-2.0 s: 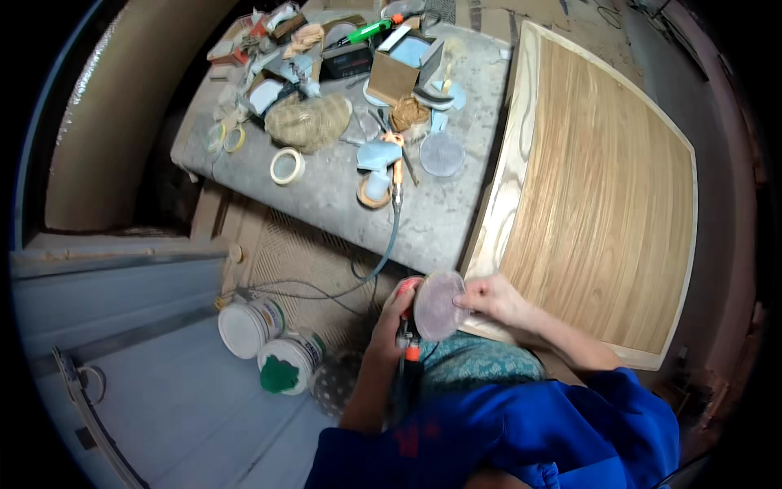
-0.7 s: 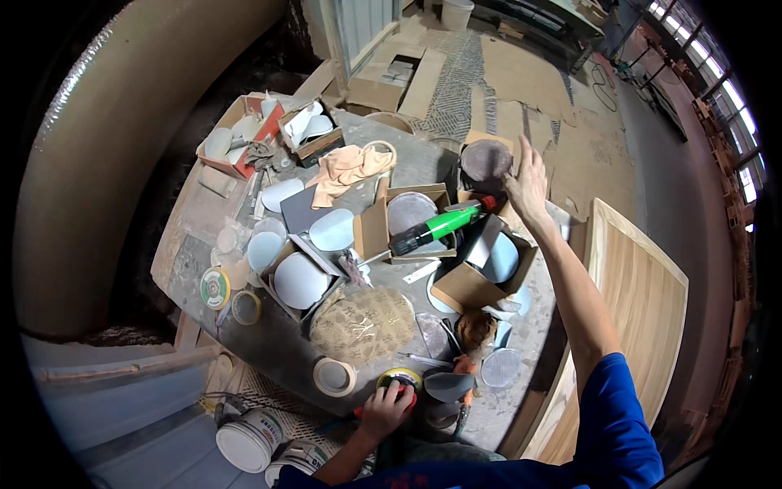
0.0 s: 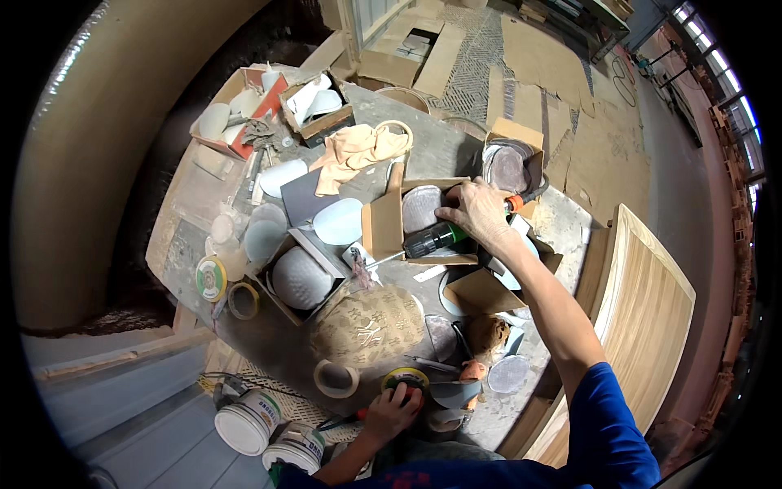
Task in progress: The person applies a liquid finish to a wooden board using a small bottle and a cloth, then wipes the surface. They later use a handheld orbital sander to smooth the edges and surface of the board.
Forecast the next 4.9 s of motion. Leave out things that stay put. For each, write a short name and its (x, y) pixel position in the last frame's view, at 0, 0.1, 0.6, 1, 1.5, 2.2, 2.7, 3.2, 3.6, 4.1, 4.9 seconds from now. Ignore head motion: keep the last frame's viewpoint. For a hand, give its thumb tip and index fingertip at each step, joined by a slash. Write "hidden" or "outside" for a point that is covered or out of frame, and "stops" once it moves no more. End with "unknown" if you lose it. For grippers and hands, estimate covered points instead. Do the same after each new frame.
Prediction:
red orbital sander with yellow pad: (404, 388) (406, 386) (404, 387) (387, 411) (421, 471) outside (505, 472) (581, 337) (596, 263) (602, 265) (608, 252)
grey sanding disc: (423, 208) (428, 195) (482, 251) (487, 398) (460, 483) outside hidden hidden hidden hidden hidden
left hand: (415, 409)/(419, 392) (416, 409)/(420, 392) (413, 401)/(416, 389) (388, 416)/(379, 395) (432, 471)/(445, 444) (459, 481)/(468, 470) (505, 474)/(512, 463) (582, 340)/(584, 315) (603, 261)/(596, 238) (607, 262)/(603, 240) (615, 249)/(612, 224)
right hand: (437, 211)/(451, 199) (441, 205)/(452, 201) (496, 248)/(497, 233) (498, 381)/(495, 380) (474, 462)/(469, 456) (490, 486)/(485, 478) (572, 405)/(586, 393) (589, 350)/(604, 335) (587, 358)/(601, 341) (579, 365)/(599, 345) (579, 363)/(600, 342)

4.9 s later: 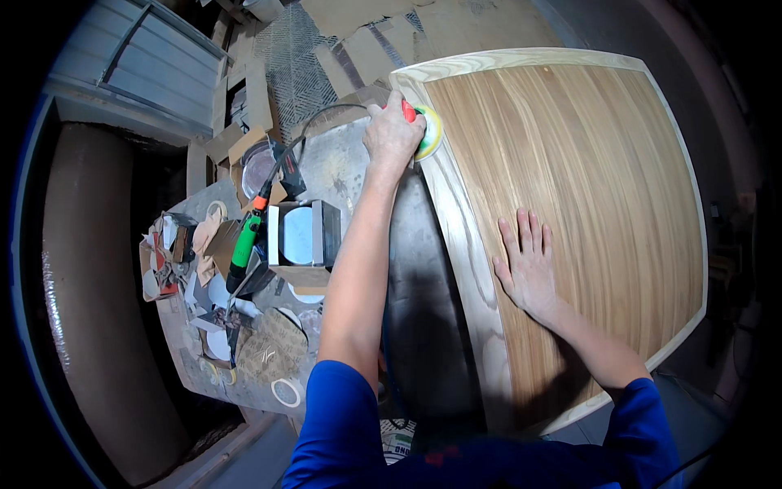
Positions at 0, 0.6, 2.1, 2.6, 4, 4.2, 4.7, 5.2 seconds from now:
red orbital sander with yellow pad: (419, 126) (467, 326) (478, 435) (433, 224) (490, 356) (469, 256) (410, 95) (431, 132)
left hand: (420, 117)/(396, 99) (478, 330)/(461, 309) (482, 437)/(460, 425) (434, 218)/(409, 206) (500, 358)/(489, 344) (474, 256)/(456, 237) (408, 84)/(391, 69) (431, 127)/(416, 107)
right hand: (497, 261)/(506, 219) (495, 243)/(503, 207) (505, 275)/(505, 240) (494, 223)/(498, 183) (503, 227)/(494, 197) (504, 234)/(495, 204) (511, 242)/(502, 211) (513, 240)/(507, 209)

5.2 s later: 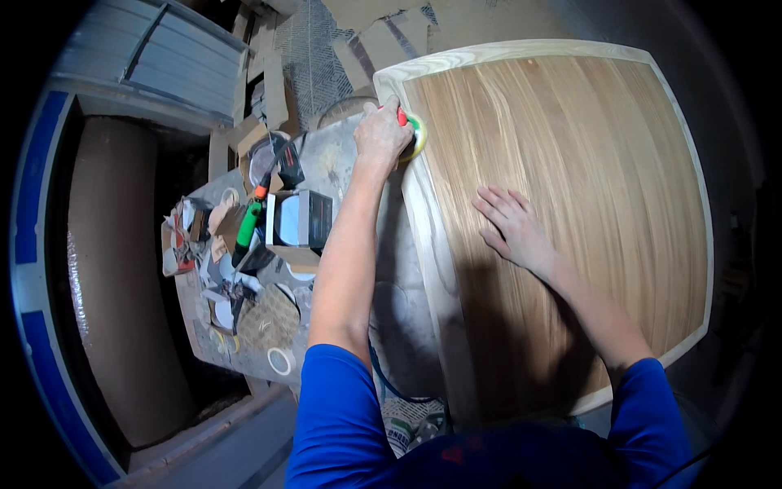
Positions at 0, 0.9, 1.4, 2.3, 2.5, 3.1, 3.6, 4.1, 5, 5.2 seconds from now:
red orbital sander with yellow pad: (407, 130) (462, 381) (462, 391) (447, 305) (451, 325) (457, 404) (485, 426) (471, 430) (492, 420) (436, 425)
left hand: (406, 124)/(394, 106) (467, 382)/(454, 371) (468, 393)/(455, 382) (448, 305)/(434, 289) (453, 326)/(439, 311) (465, 406)/(452, 399) (501, 428)/(487, 420) (482, 431)/(466, 425) (512, 427)/(501, 416) (446, 429)/(429, 419)
right hand: (485, 233)/(479, 202) (510, 329)/(505, 302) (510, 328)/(505, 300) (510, 332)/(504, 305) (511, 327)/(506, 301) (509, 323)/(504, 294) (510, 315)/(505, 285) (510, 312)/(505, 283) (519, 314)/(511, 290) (528, 332)/(524, 308)

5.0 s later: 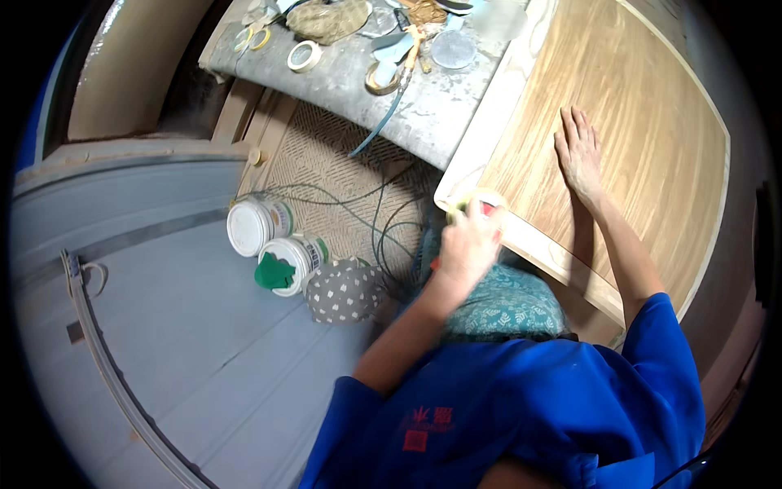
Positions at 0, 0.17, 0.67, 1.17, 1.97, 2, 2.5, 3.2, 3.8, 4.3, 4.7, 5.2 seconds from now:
red orbital sander with yellow pad: (481, 211) (423, 175) (365, 173) (356, 169) (336, 188) (339, 187) (354, 187) (349, 196) (376, 183) (462, 149) (429, 182) (444, 202)
small white plastic squeeze bottle: (385, 72) (385, 72) (385, 72) (385, 72) (376, 147) (386, 165) (433, 236) (431, 243) (444, 235) (478, 224) (501, 218) (515, 227)
left hand: (494, 239)/(495, 212) (427, 190)/(422, 162) (366, 182)/(361, 148) (357, 180)/(357, 146) (334, 198)/(334, 170) (338, 195)/(339, 167) (351, 198)/(360, 170) (347, 206)/(357, 180) (373, 193)/(381, 161) (460, 160)/(471, 130) (427, 199)/(439, 173) (437, 226)/(462, 214)
right hand: (560, 135)/(566, 110) (558, 158)/(567, 133) (450, 198)/(485, 161) (436, 161)/(458, 141) (382, 145)/(393, 140) (385, 170)/(395, 164) (434, 223)/(444, 228) (431, 230)/(440, 233) (444, 232)/(456, 229) (478, 221)/(495, 220) (503, 217)/(519, 216) (519, 225)/(534, 226)

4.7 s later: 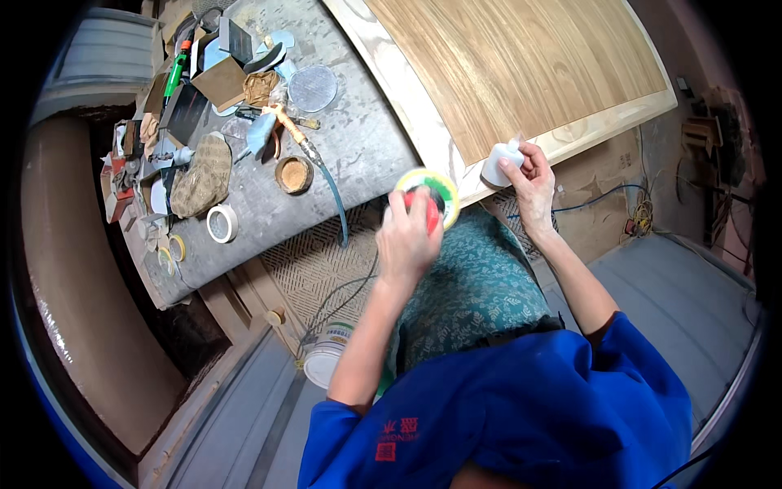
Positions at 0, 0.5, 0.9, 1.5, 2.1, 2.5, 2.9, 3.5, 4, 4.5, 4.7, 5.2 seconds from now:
red orbital sander with yellow pad: (425, 204) (454, 205) (445, 197) (377, 271) (426, 223) (535, 166) (460, 196) (574, 163) (488, 202) (492, 199) (582, 143) (532, 167)
small white plastic squeeze bottle: (502, 164) (519, 157) (528, 156) (332, 161) (291, 181) stops
left hand: (439, 216)/(424, 189) (470, 226)/(476, 197) (455, 210)/(463, 183) (382, 277)/(354, 254) (442, 232)/(412, 209) (551, 181)/(538, 151) (474, 195)/(446, 182) (588, 175)/(589, 156) (498, 193)/(473, 195) (497, 194)/(474, 209) (592, 141)/(578, 136) (541, 162)/(523, 164)
right hand: (503, 162)/(510, 146) (520, 152)/(527, 139) (528, 152)/(535, 138) (328, 166)/(335, 147) (446, 110)/(439, 87) (573, 81)/(565, 56) (580, 76)/(574, 52) (581, 75)/(575, 51) (582, 73)/(575, 49) (588, 94)/(572, 70) (583, 84)/(568, 67) (593, 99)/(574, 72)

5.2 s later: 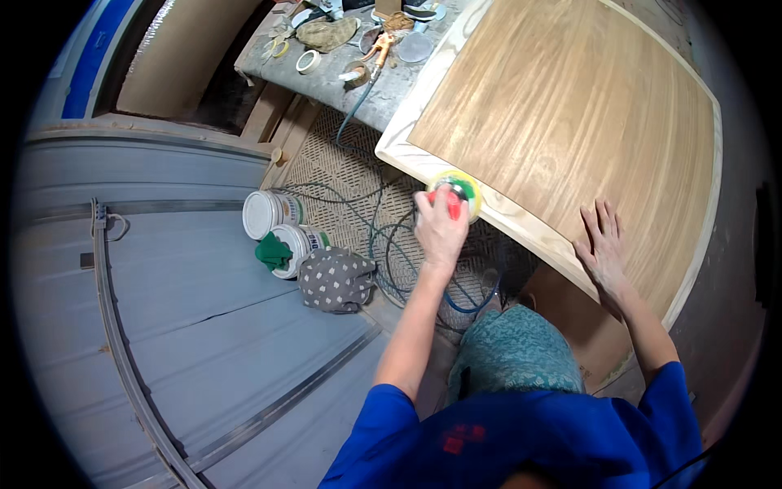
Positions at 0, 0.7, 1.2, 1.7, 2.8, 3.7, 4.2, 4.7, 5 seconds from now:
red orbital sander with yellow pad: (452, 198) (497, 224) (605, 307) (617, 318) (606, 304) (585, 279) (565, 270) (518, 232) (443, 186)
left hand: (464, 205)/(447, 187) (506, 232)/(493, 212) (607, 321)/(612, 305) (615, 333)/(624, 320) (606, 313)/(610, 293) (588, 294)/(591, 269) (568, 283)/(571, 259) (525, 241)/(515, 217) (447, 189)/(430, 168)
right hand: (578, 244)/(585, 208) (590, 238)/(589, 213) (658, 262)/(665, 241) (651, 257)/(657, 234) (653, 260)/(659, 236) (618, 229)/(630, 205) (611, 207)/(625, 180) (616, 209)/(629, 183) (620, 212)/(633, 186)

